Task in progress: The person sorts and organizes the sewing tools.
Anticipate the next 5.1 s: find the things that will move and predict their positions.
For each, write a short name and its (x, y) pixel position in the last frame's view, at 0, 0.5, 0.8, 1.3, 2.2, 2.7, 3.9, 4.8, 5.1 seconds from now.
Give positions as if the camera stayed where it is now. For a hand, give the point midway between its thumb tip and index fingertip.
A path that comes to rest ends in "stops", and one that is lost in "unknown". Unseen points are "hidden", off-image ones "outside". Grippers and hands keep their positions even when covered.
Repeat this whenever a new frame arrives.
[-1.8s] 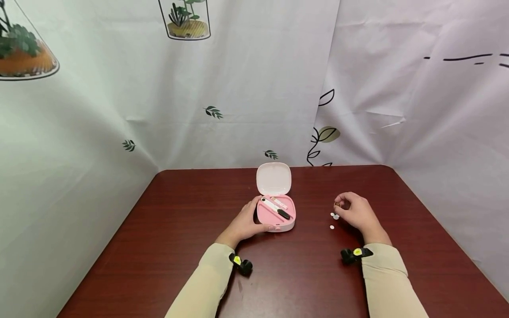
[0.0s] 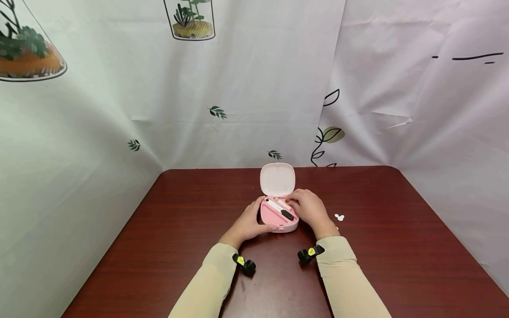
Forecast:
pair of small white buttons: (340, 218) (340, 218) (340, 218) (340, 218) (340, 218) (342, 218) (288, 201) (266, 212) (266, 211)
right hand: (285, 203) (282, 200) (283, 199) (286, 198) (340, 216) (342, 219) (286, 203) (267, 214) (267, 215)

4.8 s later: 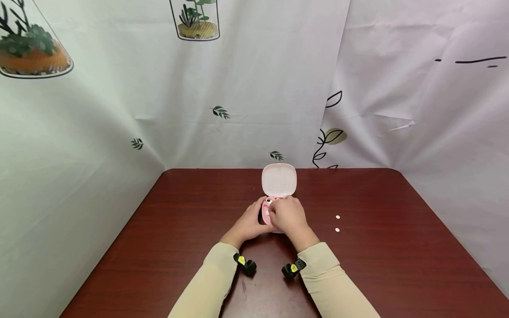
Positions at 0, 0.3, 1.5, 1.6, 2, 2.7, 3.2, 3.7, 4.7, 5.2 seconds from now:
right hand: (268, 214) (268, 215) (266, 211) (266, 210) (267, 207) (276, 211) (270, 220) (270, 220) (307, 197) (336, 218)

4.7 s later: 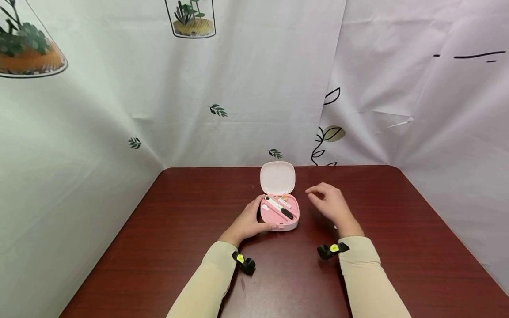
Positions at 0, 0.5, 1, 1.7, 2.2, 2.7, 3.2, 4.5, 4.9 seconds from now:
small white button: hidden hidden (336, 213) (279, 206) (265, 211) stops
right hand: (306, 195) (335, 215) (334, 214) (277, 208) (264, 216) (264, 214) (263, 211) (335, 226) (338, 231)

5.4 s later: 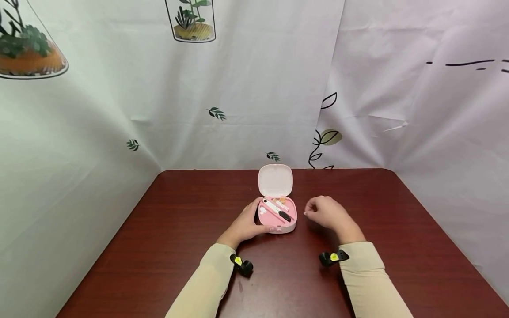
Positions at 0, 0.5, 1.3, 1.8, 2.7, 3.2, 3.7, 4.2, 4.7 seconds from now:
small white button: (305, 213) (268, 213) (263, 216) stops
left hand: (267, 214) (266, 214) (266, 214) (266, 214) (249, 183) (252, 183) (252, 185) (257, 176) (261, 177)
right hand: (306, 216) (267, 219) (264, 222) (262, 219) (294, 176) (290, 177) (290, 179) (283, 174) (283, 174)

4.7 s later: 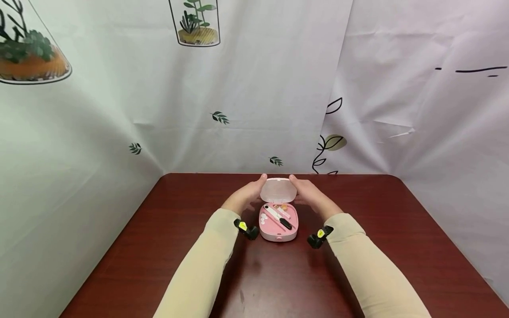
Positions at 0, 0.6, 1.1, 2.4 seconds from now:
left hand: (264, 183) (267, 185) (264, 190) (265, 206)
right hand: (286, 180) (283, 181) (282, 193) (283, 210)

